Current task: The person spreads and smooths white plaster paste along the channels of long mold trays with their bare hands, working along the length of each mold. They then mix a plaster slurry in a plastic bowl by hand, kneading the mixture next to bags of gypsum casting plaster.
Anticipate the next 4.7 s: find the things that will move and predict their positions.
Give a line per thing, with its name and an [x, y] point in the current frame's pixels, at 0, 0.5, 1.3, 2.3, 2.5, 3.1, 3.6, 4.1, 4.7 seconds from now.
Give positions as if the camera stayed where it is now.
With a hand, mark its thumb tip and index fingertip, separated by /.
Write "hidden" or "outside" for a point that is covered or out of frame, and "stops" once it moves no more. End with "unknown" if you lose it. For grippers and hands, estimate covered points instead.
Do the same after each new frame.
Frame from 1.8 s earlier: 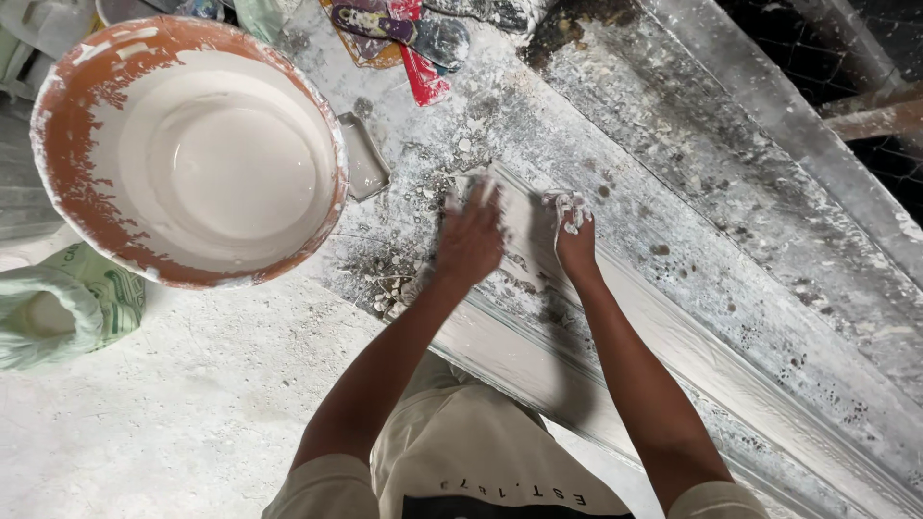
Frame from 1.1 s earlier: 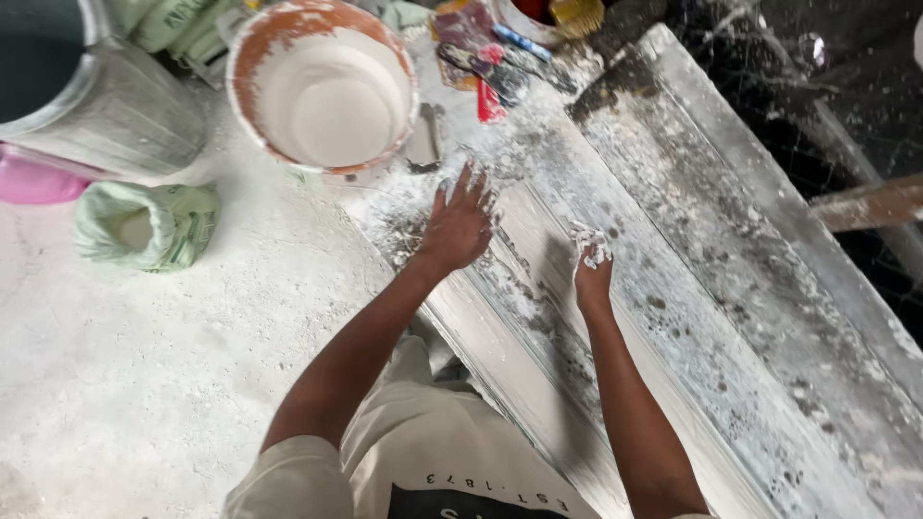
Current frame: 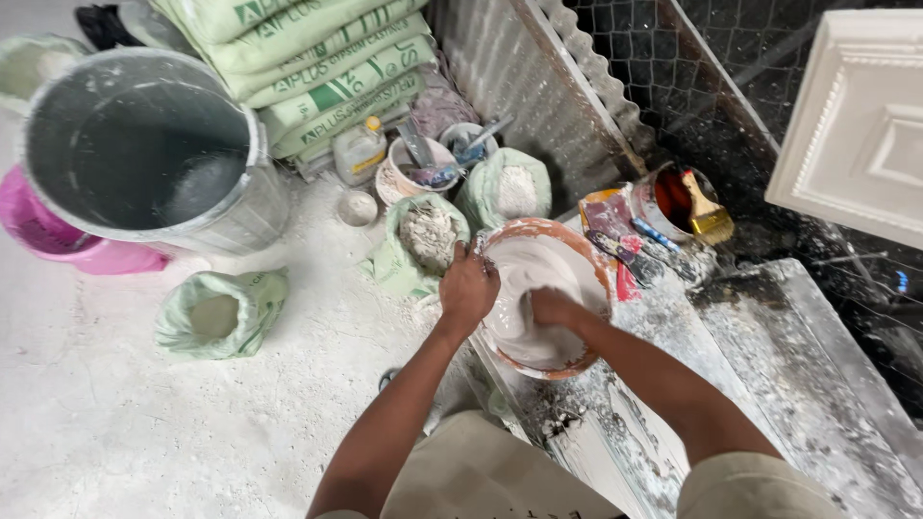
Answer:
right hand: [532, 319]/[526, 306] [529, 332]/[529, 333] [503, 325]/[505, 326] [516, 330]/[517, 332] [517, 295]/[518, 296] [498, 316]/[500, 319] [499, 325]/[498, 328] [503, 334]/[503, 335] [526, 325]/[526, 326]

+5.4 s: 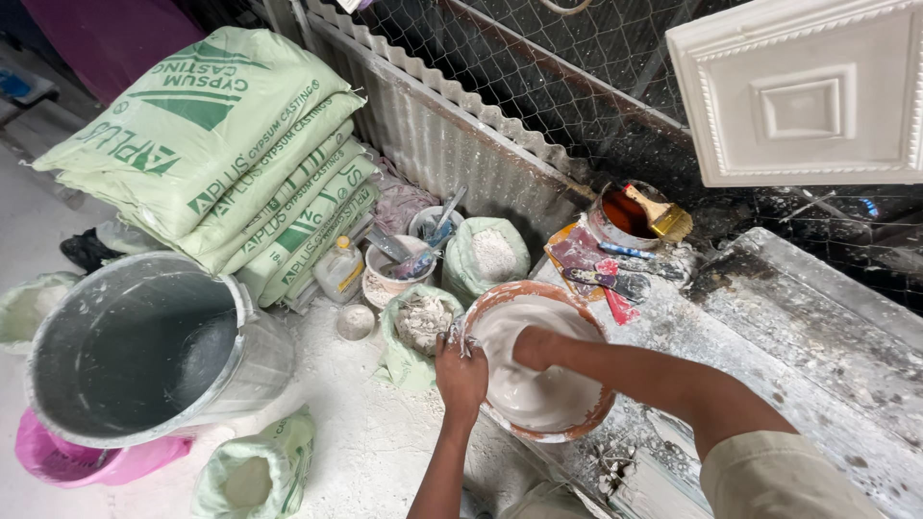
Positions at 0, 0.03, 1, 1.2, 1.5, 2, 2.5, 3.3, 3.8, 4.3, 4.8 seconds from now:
left hand: [472, 343]/[466, 326] [471, 344]/[465, 327] [470, 339]/[454, 324] [469, 340]/[456, 324] [466, 338]/[455, 322] [461, 342]/[454, 335] [468, 364]/[451, 348] stops
right hand: [535, 371]/[532, 366] [536, 372]/[530, 364] [505, 377]/[506, 377] [541, 385]/[543, 384] [501, 384]/[503, 382] [503, 379]/[503, 376] [523, 393]/[525, 394] [507, 371]/[508, 370] [508, 375]/[510, 374] [508, 380]/[511, 380] [513, 387]/[517, 387]

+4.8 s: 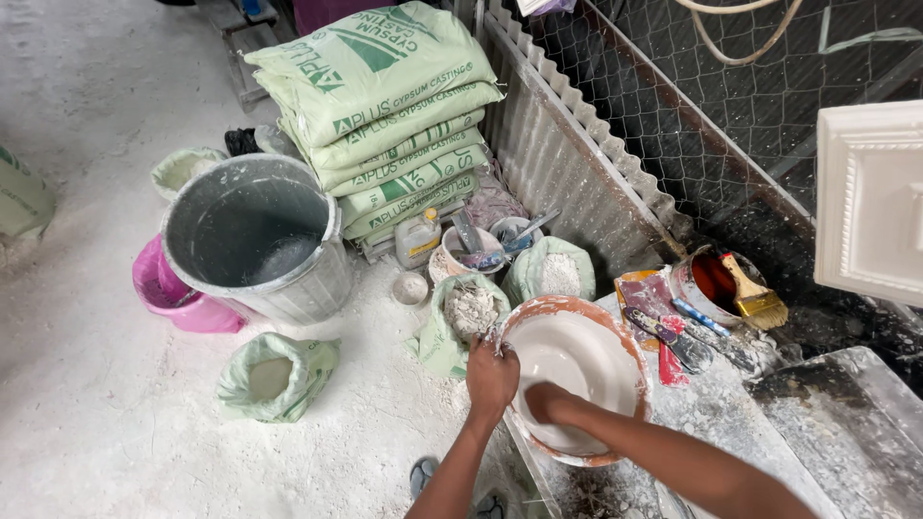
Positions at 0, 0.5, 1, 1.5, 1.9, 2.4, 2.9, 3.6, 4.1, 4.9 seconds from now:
right hand: [536, 405]/[540, 408] [563, 402]/[558, 386] [559, 399]/[559, 397] [571, 388]/[572, 391] [567, 411]/[569, 413] [572, 400]/[575, 404] [574, 394]/[575, 398] [577, 379]/[577, 373] [534, 408]/[536, 409] [547, 374]/[548, 376]

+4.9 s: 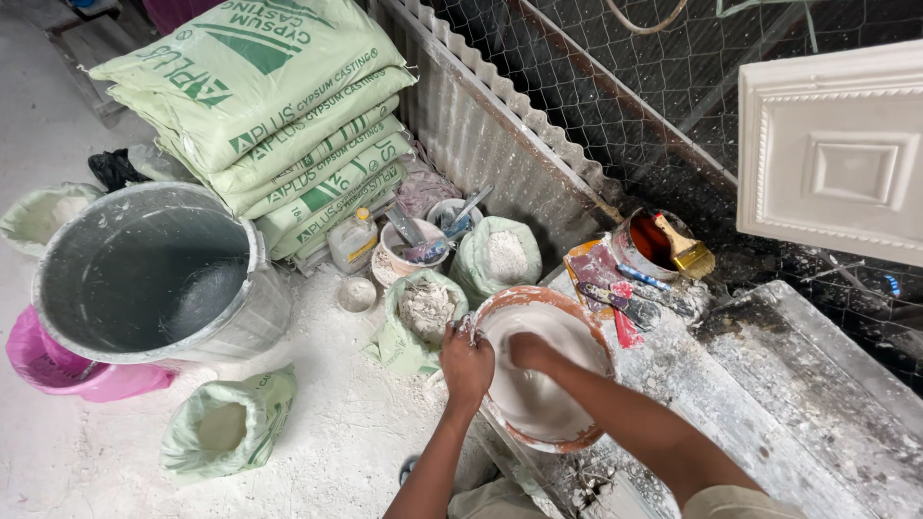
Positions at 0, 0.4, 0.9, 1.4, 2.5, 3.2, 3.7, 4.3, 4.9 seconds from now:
right hand: [510, 356]/[511, 358] [530, 359]/[532, 361] [516, 354]/[519, 356] [523, 369]/[522, 365] [499, 377]/[502, 374] [529, 425]/[531, 426] [558, 399]/[559, 401] [523, 397]/[524, 398] [523, 357]/[524, 360]

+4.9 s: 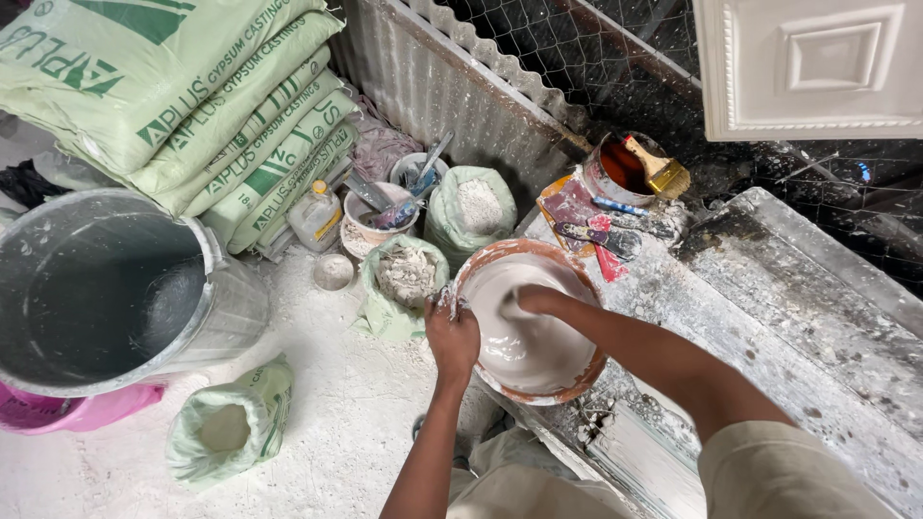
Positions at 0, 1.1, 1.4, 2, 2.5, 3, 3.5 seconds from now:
orange plastic mixing bowl: [529, 321] [531, 322] [527, 320] [525, 318] [527, 319] [524, 317] [511, 318]
left hand: [459, 307]/[461, 291] [460, 311]/[461, 293] [456, 313]/[460, 295] [455, 312]/[455, 294] [457, 310]/[458, 295] [453, 309]/[456, 292] [439, 316]/[441, 299]
right hand: [507, 306]/[509, 307] [501, 329]/[495, 330] [500, 276]/[498, 270] [467, 283]/[472, 271] [540, 325]/[513, 312] [493, 299]/[497, 302] [547, 298]/[549, 295]

